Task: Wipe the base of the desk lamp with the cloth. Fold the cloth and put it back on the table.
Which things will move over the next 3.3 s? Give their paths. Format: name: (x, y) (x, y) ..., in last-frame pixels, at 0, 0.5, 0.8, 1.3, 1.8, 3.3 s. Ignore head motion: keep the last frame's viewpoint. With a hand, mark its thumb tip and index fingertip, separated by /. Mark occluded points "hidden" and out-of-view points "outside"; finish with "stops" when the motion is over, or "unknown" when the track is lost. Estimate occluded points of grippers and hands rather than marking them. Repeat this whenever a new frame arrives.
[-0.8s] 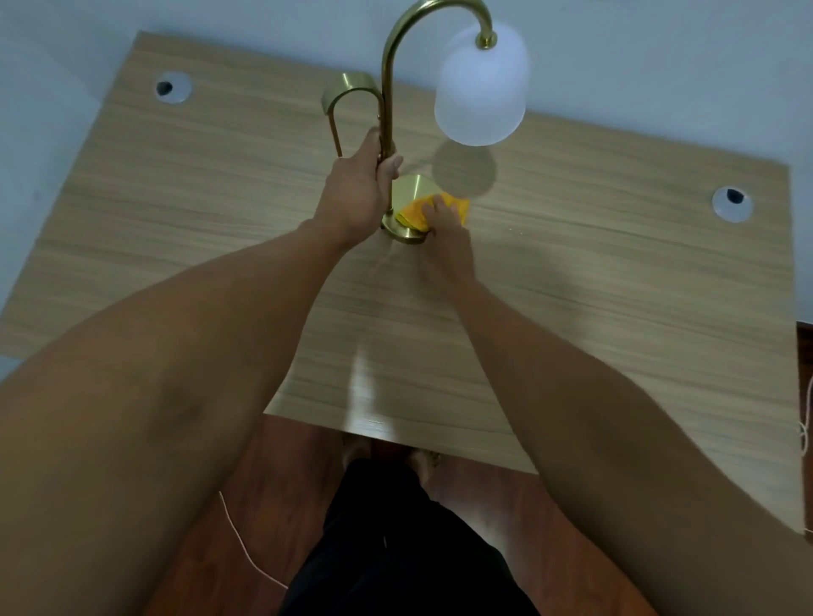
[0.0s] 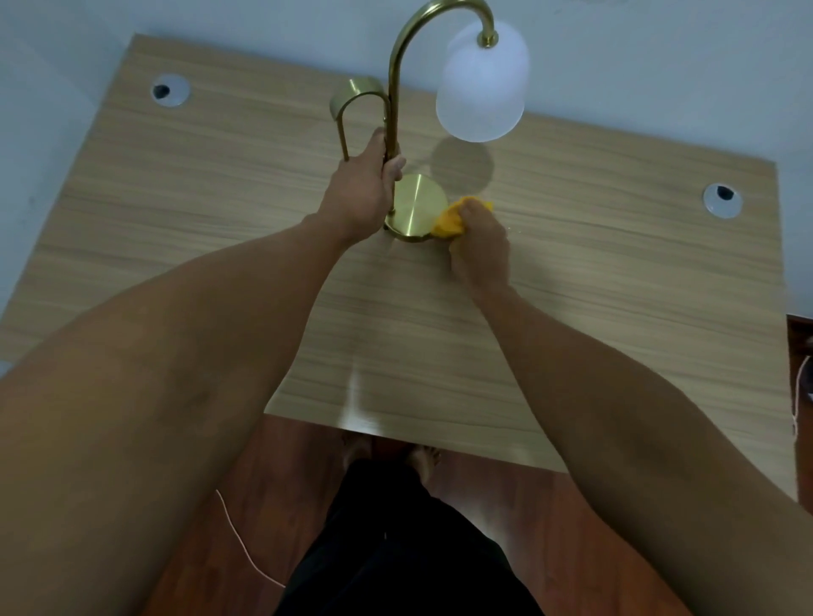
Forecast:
yellow cloth: (457, 217) (424, 226) (391, 254) (409, 282) (406, 258) (619, 405)
left hand: (396, 156)/(394, 151) (398, 156)/(395, 154) (398, 154)/(393, 153) (383, 185)/(383, 227) (388, 216)/(394, 213) (578, 374)/(591, 374)
right hand: (462, 236)/(447, 217) (407, 242)/(428, 216) (391, 267)/(389, 240) (432, 265)/(410, 257) (443, 242)/(428, 227) (661, 388)/(661, 397)

